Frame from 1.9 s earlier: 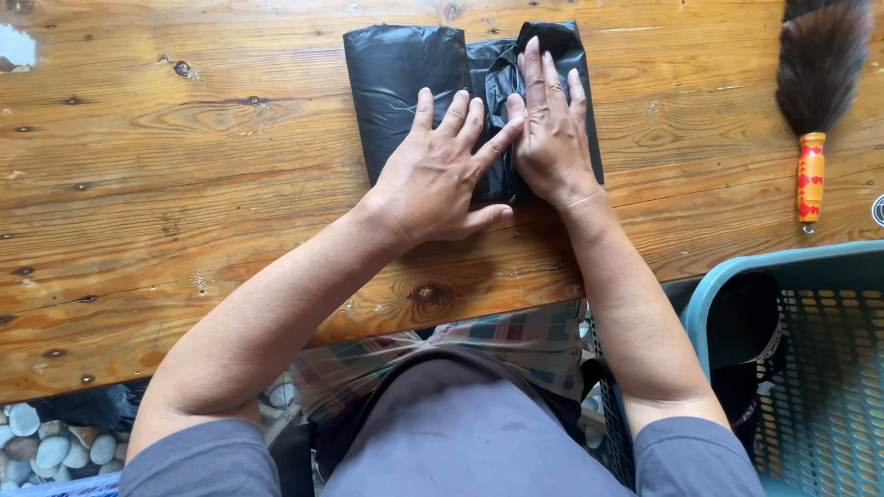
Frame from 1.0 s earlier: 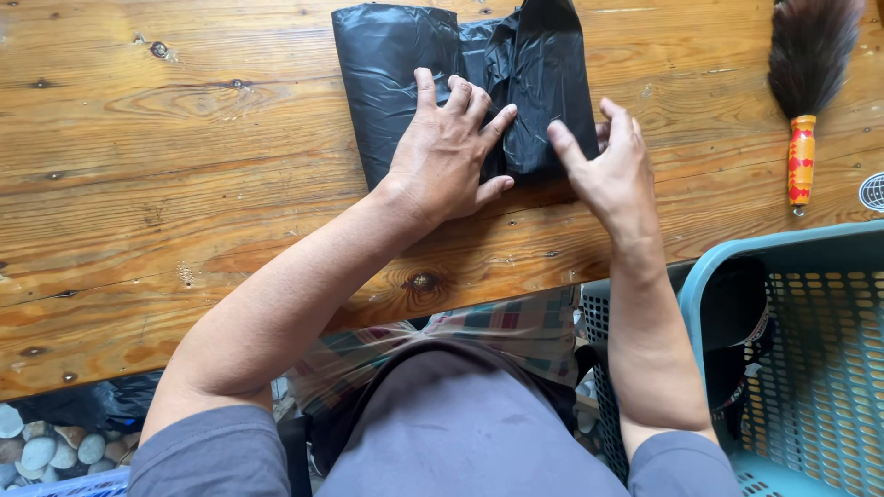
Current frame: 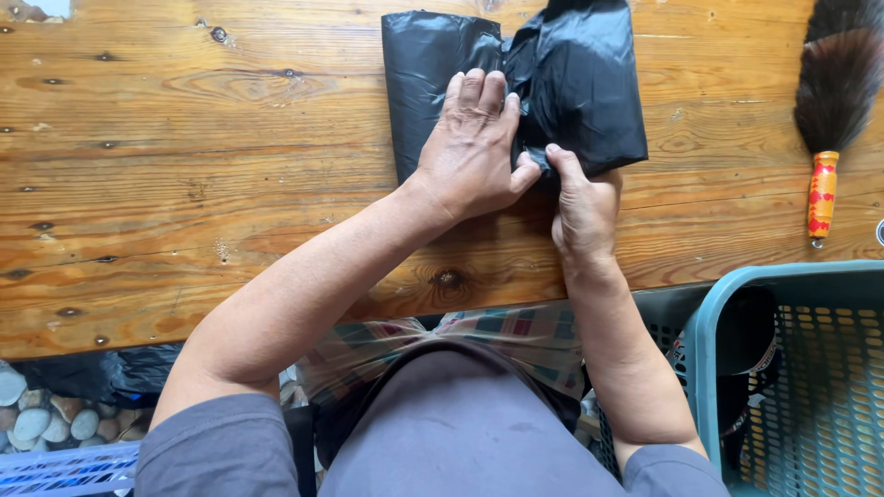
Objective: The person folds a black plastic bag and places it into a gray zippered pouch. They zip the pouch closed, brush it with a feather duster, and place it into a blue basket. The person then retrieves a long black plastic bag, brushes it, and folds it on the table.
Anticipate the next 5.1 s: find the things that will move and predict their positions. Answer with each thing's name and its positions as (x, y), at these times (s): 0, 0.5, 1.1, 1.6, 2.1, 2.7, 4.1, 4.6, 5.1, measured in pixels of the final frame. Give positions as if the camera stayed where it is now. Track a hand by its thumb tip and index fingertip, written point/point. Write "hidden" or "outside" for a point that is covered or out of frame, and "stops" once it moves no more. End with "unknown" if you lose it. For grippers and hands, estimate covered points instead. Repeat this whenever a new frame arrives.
folded black plastic bag: (517, 94) (488, 101) (449, 101) (437, 108) (486, 90) (488, 113) (463, 127) (450, 111) (440, 68)
left hand: (536, 161)/(511, 99) (487, 79)/(481, 79) (462, 80)/(374, 44) (408, 76)/(411, 80) (455, 102)/(441, 44) (476, 120)/(446, 67) (471, 120)/(433, 47) (412, 53)/(411, 52) (381, 34)/(360, 14)
right hand: (551, 143)/(561, 128) (513, 145)/(560, 106) (491, 160)/(480, 94) (414, 214)/(413, 122) (486, 128)/(512, 90) (521, 48)/outside (452, 24)/(464, 72) (482, 6)/(504, 68) outside

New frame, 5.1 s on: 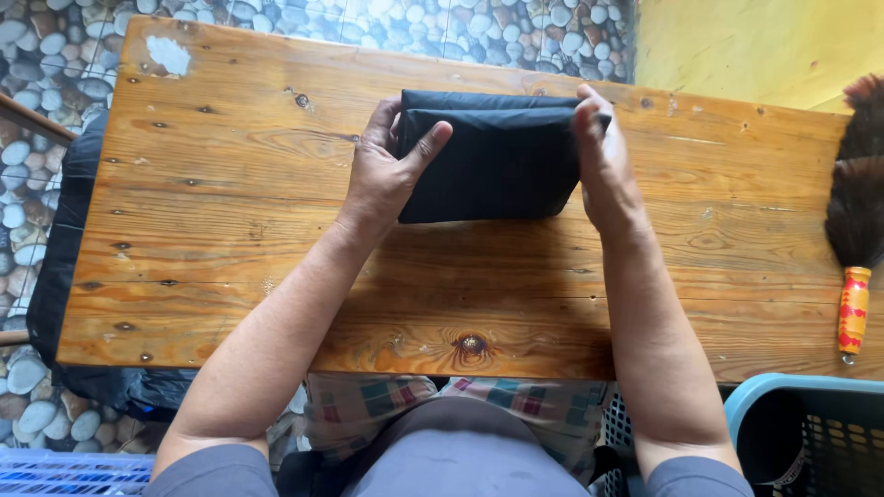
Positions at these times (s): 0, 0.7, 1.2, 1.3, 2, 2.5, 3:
folded black plastic bag: (492, 156) (498, 172) (508, 201) (504, 202) (522, 201) (520, 199) (503, 195)
left hand: (446, 126)/(429, 107) (469, 139)/(448, 122) (459, 142)/(458, 156) (458, 144)/(455, 162) (491, 177)/(448, 136) (494, 168)/(459, 165) (470, 157)/(440, 156)
right hand: (589, 109)/(582, 86) (516, 144)/(528, 88) (467, 141)/(488, 146) (464, 140)/(488, 151) (482, 121)/(509, 148) (491, 119)/(510, 148) (485, 133)/(501, 132)

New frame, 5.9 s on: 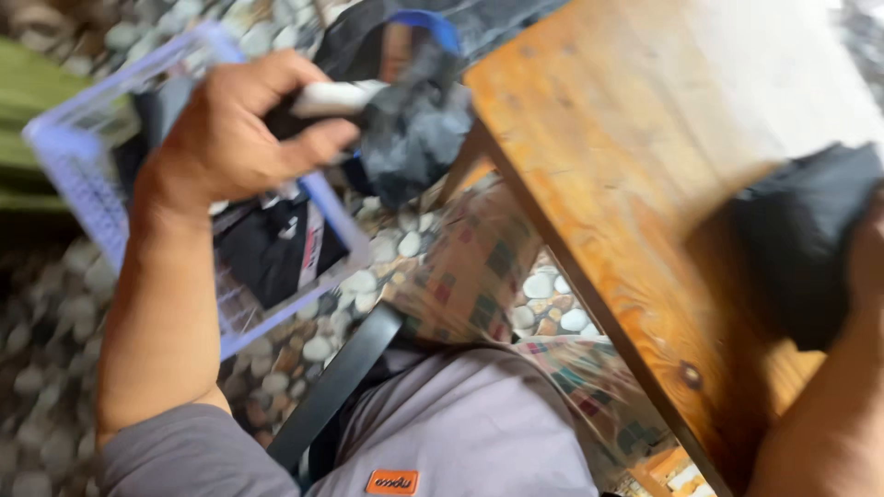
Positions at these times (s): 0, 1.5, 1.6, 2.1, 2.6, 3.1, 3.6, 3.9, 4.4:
folded black plastic bag: (815, 242) (815, 310) (816, 312) (789, 258) outside outside outside outside outside
gray pouch with blue zipper: (387, 117) (721, 222) (723, 222) (705, 292) (764, 246) (776, 246) (783, 219) (856, 195) outside
left hand: (351, 133)/(337, 108) (795, 169)/(776, 154) (798, 170)/(778, 153) (791, 150)/(799, 153) (804, 145)/(814, 144) outside/(883, 286) outside outside outside
right hand: outside (871, 251)/(846, 285) (871, 253)/(849, 289) (851, 194)/(836, 232) outside outside outside outside outside

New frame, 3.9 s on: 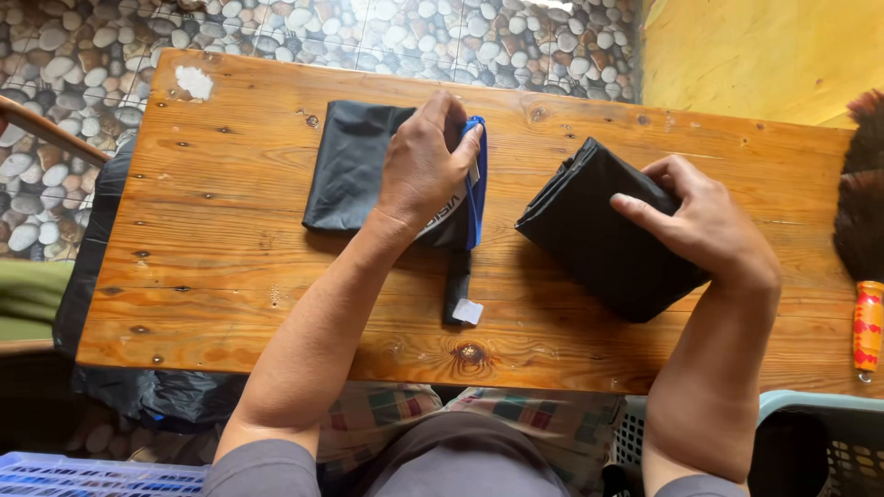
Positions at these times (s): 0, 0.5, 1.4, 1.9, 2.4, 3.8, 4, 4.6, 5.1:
folded black plastic bag: (610, 229) (578, 207) (540, 197) (513, 178) (506, 175) (534, 197) (539, 204) (535, 220) hidden
gray pouch with blue zipper: (387, 173) (388, 144) (383, 108) (349, 78) (352, 50) (582, 44) (582, 58) (578, 105) (558, 165)
left hand: (478, 129)/(461, 129) (481, 115)/(466, 113) (478, 109)/(471, 94) (487, 110)/(483, 93) (488, 109)/(489, 85) (528, 159)/(503, 112) (529, 173)/(511, 123) (530, 203)/(516, 152) (527, 234)/(514, 186)
right hand: (618, 202)/(636, 189) (588, 201)/(615, 167) (551, 198)/(577, 142) (509, 191)/(531, 128) (505, 184)/(513, 126) (576, 173)/(620, 119) (592, 182)/(622, 139) (572, 215)/(597, 154) (566, 232)/(574, 185)

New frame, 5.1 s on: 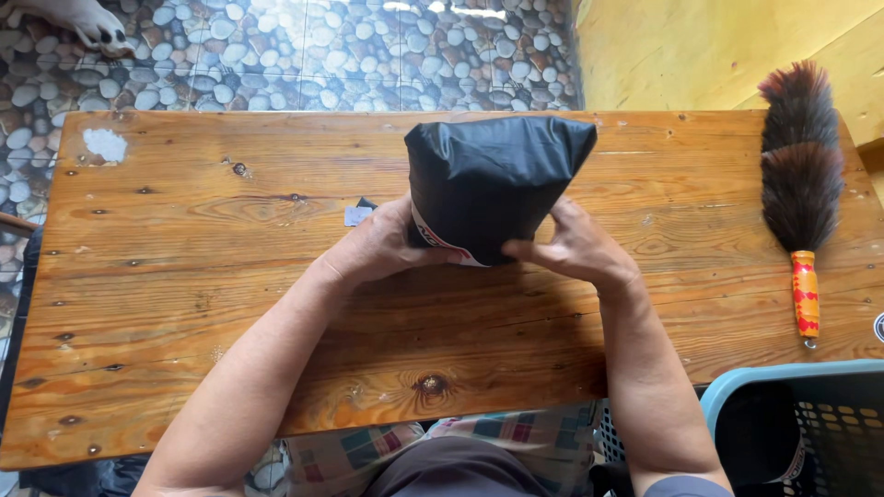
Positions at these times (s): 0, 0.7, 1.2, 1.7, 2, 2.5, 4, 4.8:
folded black plastic bag: hidden hidden hidden hidden hidden hidden (549, 140) (519, 226)
gray pouch with blue zipper: (490, 186) (492, 201) (492, 206) (496, 211) (494, 208) (479, 223) (453, 149) (494, 280)
left hand: (468, 261)/(450, 213) (458, 251)/(447, 207) (459, 254)/(449, 206) (460, 256)/(447, 215) (461, 254)/(448, 213) (458, 254)/(451, 211) (445, 189)/(475, 215) (477, 255)/(486, 221)
right hand: (510, 250)/(511, 202) (501, 256)/(503, 227) (528, 217)/(532, 192) (523, 222)/(528, 198) (508, 236)/(542, 154) (402, 206)/(467, 165) (505, 184)/(530, 157) (532, 255)/(510, 219)

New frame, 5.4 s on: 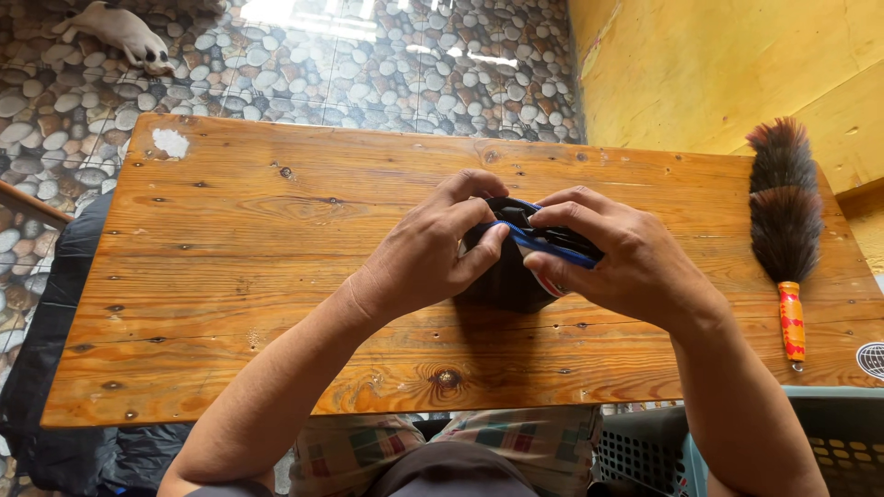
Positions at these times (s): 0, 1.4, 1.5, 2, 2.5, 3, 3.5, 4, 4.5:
folded black plastic bag: (532, 228) (518, 231) (518, 232) (513, 231) hidden hidden hidden hidden hidden
gray pouch with blue zipper: (514, 269) (510, 275) (512, 275) (511, 273) (506, 276) (505, 275) (501, 279) (498, 279) (486, 281)
left hand: (505, 231)/(490, 230) (513, 249)/(488, 242) (512, 254)/(491, 240) (496, 262)/(491, 242) (499, 250)/(488, 244) (503, 239)/(493, 236) (491, 250)/(484, 224) (487, 247)/(484, 235) (485, 243)/(482, 225)
right hand: (537, 258)/(526, 225) (528, 263)/(522, 234) (529, 265)/(520, 238) (532, 269)/(522, 245) (523, 264)/(521, 245) (526, 247)/(535, 226) (517, 256)/(512, 240) (515, 255)/(512, 239) (442, 254)/(456, 230)

